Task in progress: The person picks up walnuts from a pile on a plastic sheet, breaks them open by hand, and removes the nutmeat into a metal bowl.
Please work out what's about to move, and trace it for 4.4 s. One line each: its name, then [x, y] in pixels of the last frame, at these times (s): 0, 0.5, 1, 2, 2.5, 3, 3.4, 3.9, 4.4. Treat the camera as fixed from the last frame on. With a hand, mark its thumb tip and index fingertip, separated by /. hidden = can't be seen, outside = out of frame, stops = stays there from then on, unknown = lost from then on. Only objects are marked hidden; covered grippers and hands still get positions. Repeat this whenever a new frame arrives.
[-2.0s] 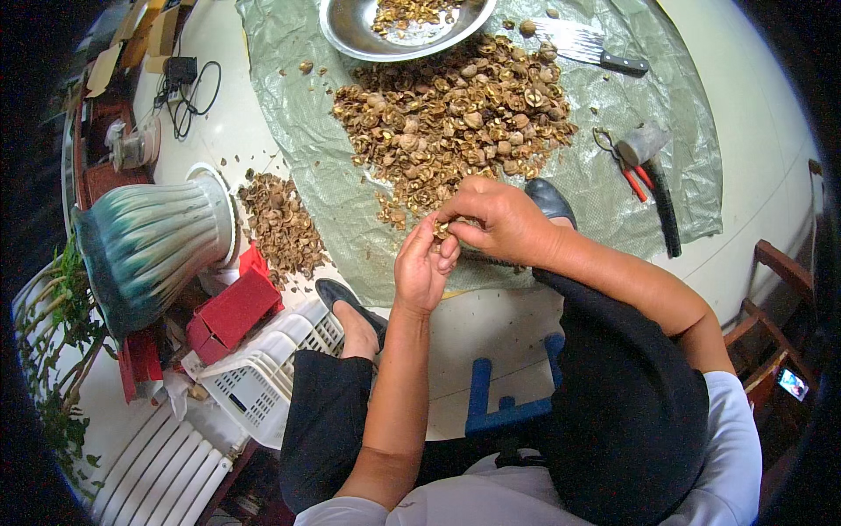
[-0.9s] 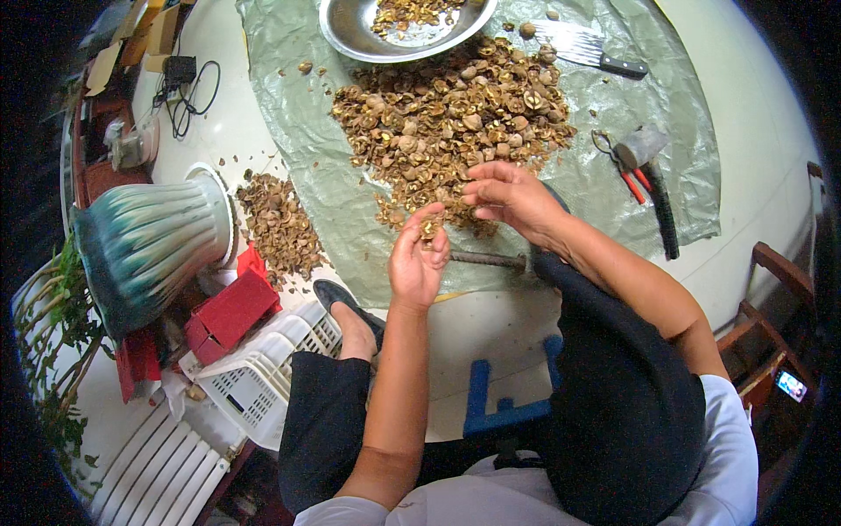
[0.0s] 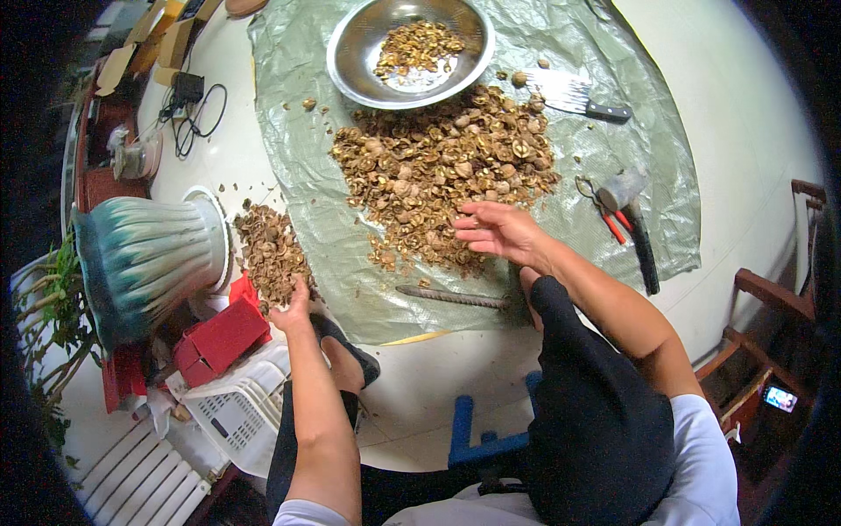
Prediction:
cracked walnut half: hidden hidden hidden [431, 192] [450, 232] [461, 231] stops
left hand: [267, 304]/[280, 280] [362, 238]/[363, 234] [400, 188]/[396, 180] [437, 194]/[430, 187] [443, 238]/[448, 229] [446, 246]/[454, 229] stops
right hand: [478, 209]/[464, 207] [470, 119]/[473, 121] [460, 230]/[457, 231] [472, 219]/[468, 211] [461, 238]/[446, 222] [465, 217]/[446, 222] [459, 225]/[446, 227] [460, 225]/[445, 231] [467, 214]/[450, 228]

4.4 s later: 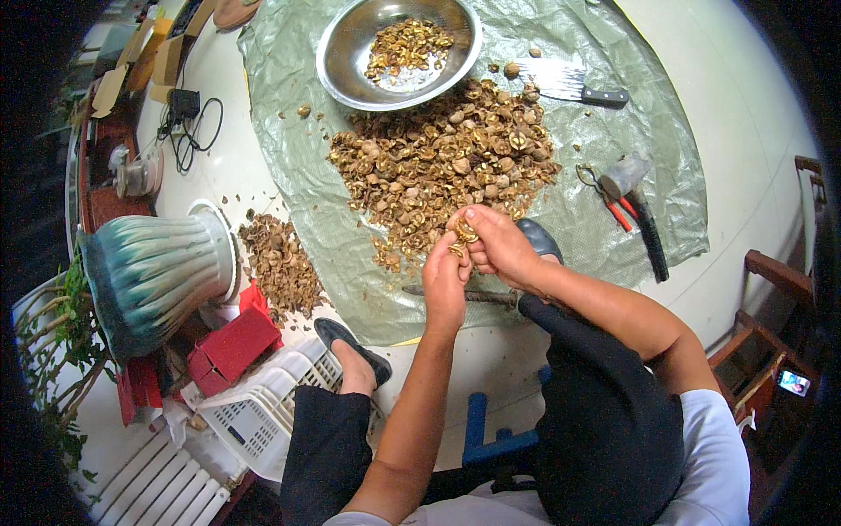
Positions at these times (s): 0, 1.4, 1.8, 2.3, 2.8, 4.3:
cracked walnut half: [464, 234] [443, 249] [444, 248] [430, 241] [446, 246] [449, 248]
left hand: [454, 249]/[462, 230] [451, 253]/[438, 230] [447, 256]/[442, 236] [426, 250]/[434, 232] [449, 251]/[445, 239] [433, 241]/[470, 231]
right hand: [470, 211]/[453, 226] [457, 236]/[458, 237] [457, 239]/[460, 238] [462, 233]/[465, 232] [459, 249]/[447, 231] [457, 257]/[439, 239]

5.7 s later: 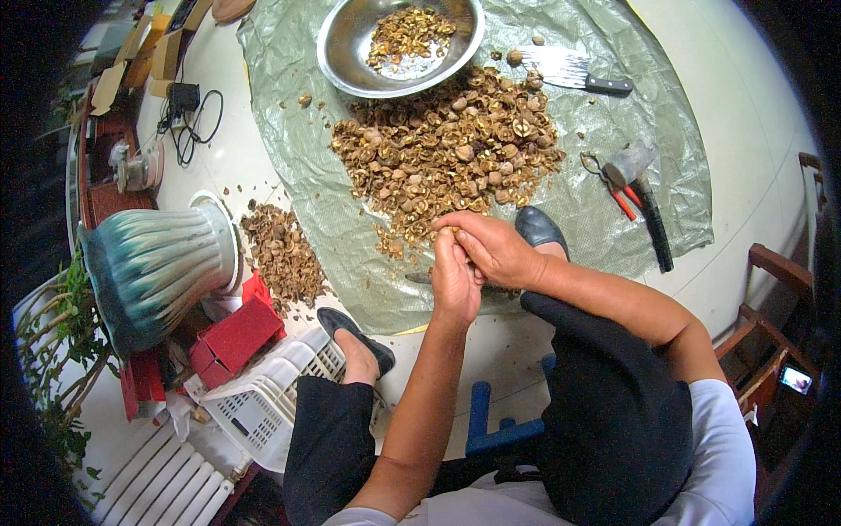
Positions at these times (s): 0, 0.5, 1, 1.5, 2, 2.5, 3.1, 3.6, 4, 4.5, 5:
cracked walnut half: [453, 233] [462, 239] [455, 233] [443, 239] [450, 244] [453, 240] [441, 244] [444, 241] [443, 234] stops
left hand: [439, 231]/[473, 221] [444, 235]/[476, 229] [467, 244]/[458, 228] [447, 249]/[448, 218] [462, 249]/[450, 219] [463, 249]/[454, 221] [441, 250]/[452, 224] [448, 250]/[447, 220] [442, 243]/[444, 213] [433, 236]/[446, 220] [447, 236]/[447, 218]
right hand: [460, 237]/[444, 228] [476, 188]/[457, 201] [451, 239]/[445, 226] [466, 214]/[459, 217] [449, 228]/[443, 230] [455, 238]/[442, 234] [460, 215]/[444, 223] [457, 219]/[451, 220] [456, 232]/[459, 239] stops

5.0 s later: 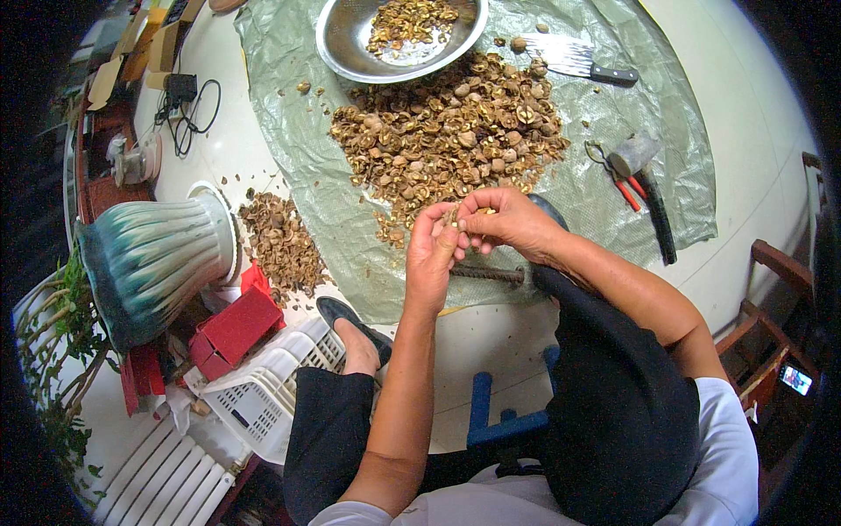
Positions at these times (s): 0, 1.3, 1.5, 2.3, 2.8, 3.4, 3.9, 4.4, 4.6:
cracked walnut half: [452, 221] [452, 236] [457, 239] [466, 245] [455, 252] [460, 256] [439, 244] [317, 267] hidden
left hand: [451, 223]/[451, 205] [432, 227]/[464, 231] [442, 226]/[470, 231] [451, 228]/[472, 237] [430, 224]/[464, 223] [435, 224]/[467, 225] [415, 231]/[443, 234] [303, 267]/[312, 256] [269, 275]/[281, 259]
right hand: [461, 222]/[465, 227] [462, 217]/[459, 218] [463, 217]/[458, 220] [479, 203]/[474, 208] [459, 225]/[462, 218] [468, 219]/[463, 215] [495, 162]/[449, 183] [447, 53]/[430, 63] [466, 120]/[454, 128]

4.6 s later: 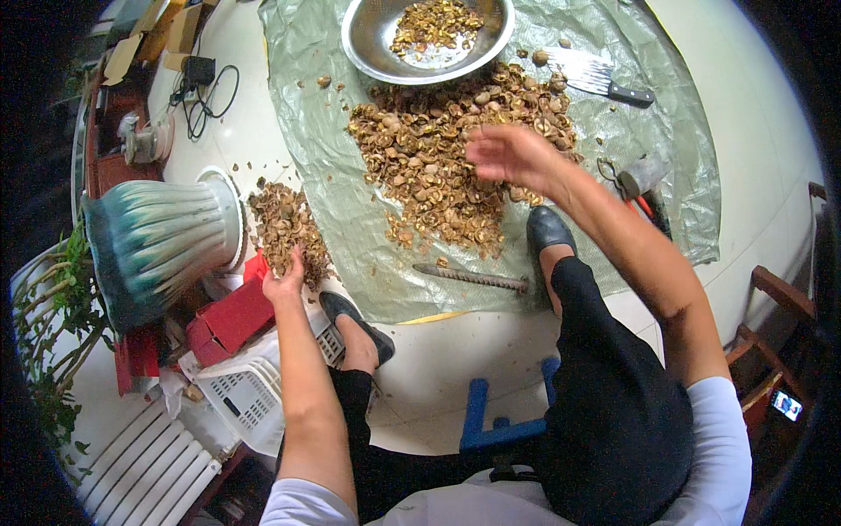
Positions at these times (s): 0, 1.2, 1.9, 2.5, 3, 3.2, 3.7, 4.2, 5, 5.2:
left hand: [267, 270]/[280, 254] [437, 232]/[436, 205] [444, 231]/[437, 198] [447, 227]/[440, 208] [445, 229]/[444, 219] [444, 230]/[443, 221] [428, 235]/[430, 223] [435, 237]/[439, 226] [426, 226]/[443, 217] [429, 229]/[443, 217]
right hand: [476, 128]/[464, 135] [465, 225]/[457, 227] [472, 201]/[464, 212] [464, 227]/[466, 216] [466, 229]/[466, 217] [465, 232]/[465, 220] [482, 207]/[478, 197] [454, 240]/[454, 225] [452, 248]/[436, 233] [461, 226]/[452, 209]

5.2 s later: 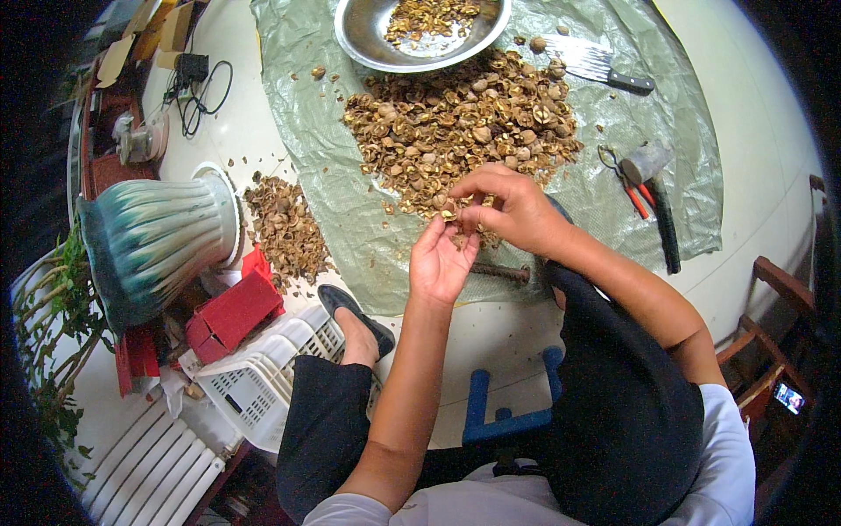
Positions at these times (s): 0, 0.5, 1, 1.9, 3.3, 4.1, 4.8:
left hand: [436, 216]/[450, 205] [451, 223]/[457, 212] [430, 223]/[443, 212] [441, 227]/[437, 216] [440, 227]/[442, 217] [419, 225]/[431, 221] [390, 244]/[398, 238]
right hand: [469, 213]/[460, 196] [471, 219]/[465, 213] [477, 201]/[475, 200] [459, 226]/[462, 221] [463, 229]/[466, 225] [469, 225]/[464, 216] [495, 222]/[494, 224]

